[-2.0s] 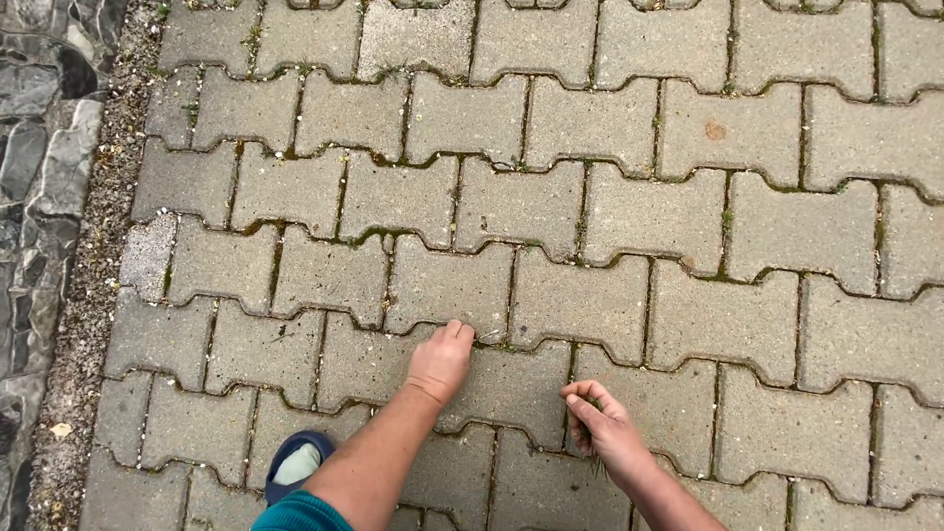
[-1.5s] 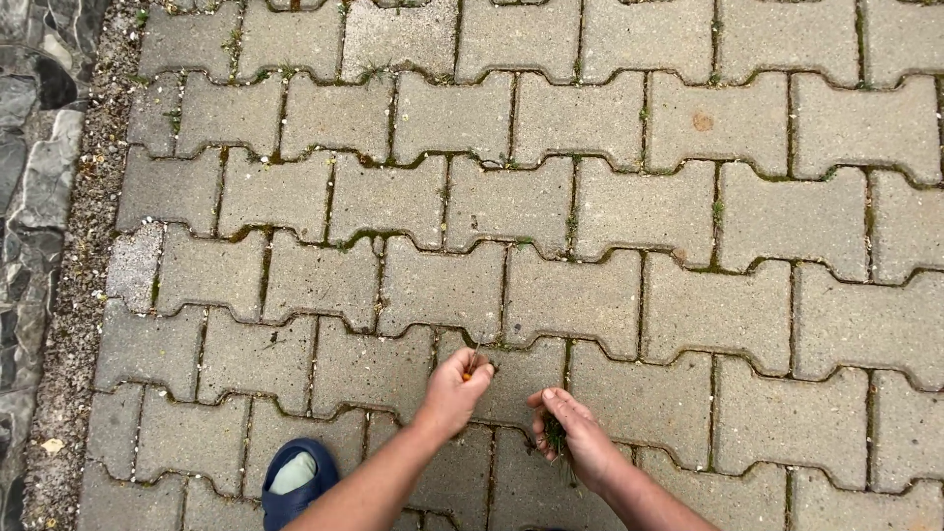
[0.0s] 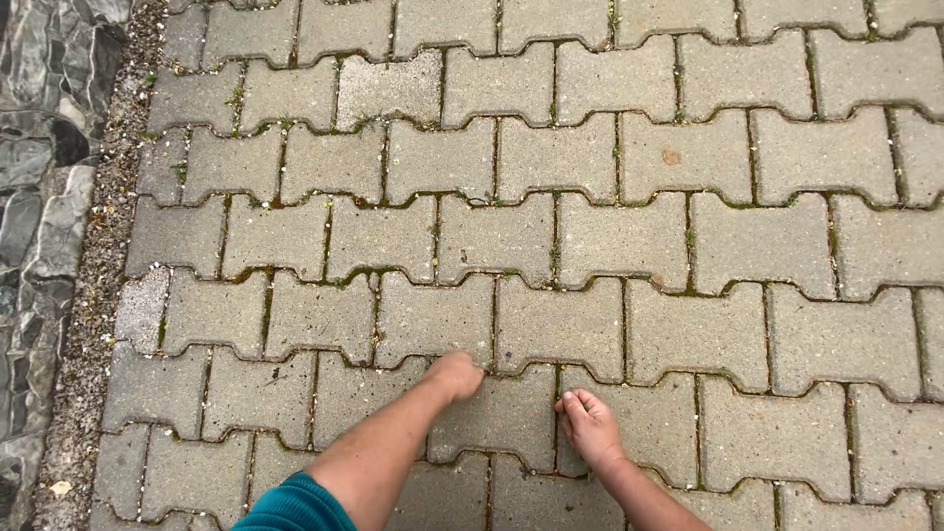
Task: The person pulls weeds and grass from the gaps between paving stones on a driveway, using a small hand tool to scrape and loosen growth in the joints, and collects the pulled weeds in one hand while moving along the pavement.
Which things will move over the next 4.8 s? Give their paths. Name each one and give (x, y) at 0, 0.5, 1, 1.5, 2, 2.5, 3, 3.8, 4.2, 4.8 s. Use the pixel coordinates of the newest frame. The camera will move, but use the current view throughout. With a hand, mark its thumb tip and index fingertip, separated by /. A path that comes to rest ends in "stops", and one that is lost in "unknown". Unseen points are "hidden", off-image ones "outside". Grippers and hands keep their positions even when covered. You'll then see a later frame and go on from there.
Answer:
small weeding tool with orange handle: hidden (493, 318) (474, 337) (458, 352) (519, 382) (532, 401) (505, 389) (490, 268) (503, 243) (526, 201)
left hand: (471, 378)/(470, 380) (491, 328)/(490, 331) (474, 386)/(487, 381) (466, 363)/(468, 369) (519, 390)/(520, 369) (517, 375)/(519, 381) (518, 405)/(521, 406) (479, 275)/(480, 276) (486, 276)/(478, 283) (524, 215)/(512, 218)
right hand: (566, 397)/(559, 409) (565, 398)/(558, 411) (561, 397)/(556, 410) (544, 407)/(541, 415) (554, 419)/(545, 409) (557, 415)/(545, 410) (556, 408)/(537, 418) (625, 330)/(612, 320) (615, 322)/(616, 318) (612, 327)/(612, 321)

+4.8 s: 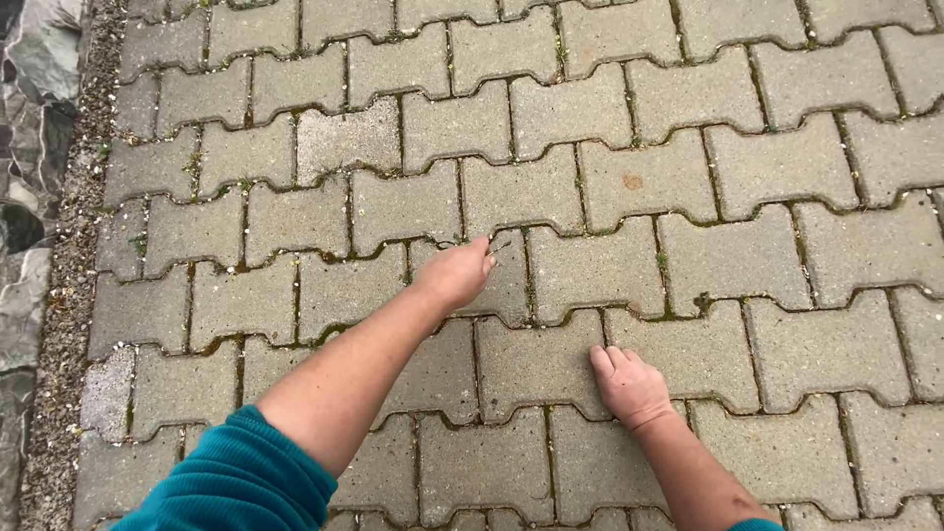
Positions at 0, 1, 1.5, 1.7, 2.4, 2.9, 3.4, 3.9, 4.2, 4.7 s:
small weeding tool with orange handle: (493, 251) (579, 300) (663, 262) (672, 263) (580, 355) (541, 363) (541, 305) (498, 303) (521, 352) (530, 327)
bunch of pulled weeds: hidden (763, 313) (720, 335) (707, 342) (649, 371) (588, 387) (590, 393) (584, 396) (565, 405) hidden
left hand: (492, 266)/(481, 269) (583, 327)/(582, 308) (647, 260)/(645, 262) (653, 260)/(649, 262) (599, 365)/(595, 370) (555, 372)/(547, 357) (533, 327)/(526, 326) (505, 320)/(496, 322) (536, 362)/(534, 367) (502, 328)/(500, 331)
right hand: (597, 364)/(596, 357) (752, 304)/(754, 302) (642, 372)/(648, 359) (641, 371)/(647, 356) (656, 379)/(639, 369) (592, 355)/(582, 366) (589, 372)/(577, 363) (583, 373)/(573, 361) (556, 374)/(545, 365) (581, 371)/(576, 359)

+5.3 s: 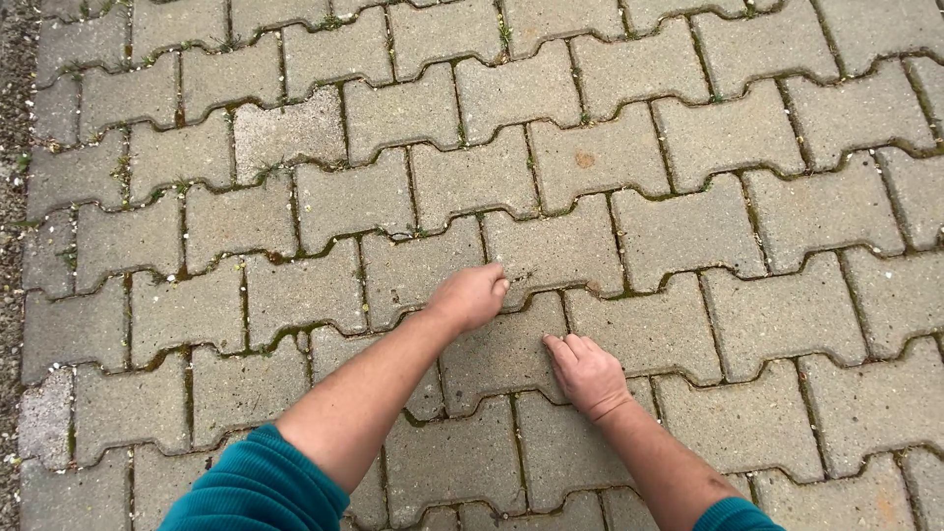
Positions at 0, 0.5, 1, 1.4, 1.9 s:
small weeding tool with orange handle: (510, 282) (523, 343) (492, 318) hidden hidden
left hand: (505, 288)/(500, 296) (512, 348)/(524, 348) (492, 329)/(493, 338) (489, 309)/(500, 313) (490, 293)/(493, 291)
right hand: (557, 357)/(550, 343) (573, 328)/(556, 320) (594, 304)/(580, 306) (557, 333)/(557, 327) (550, 342)/(549, 326)

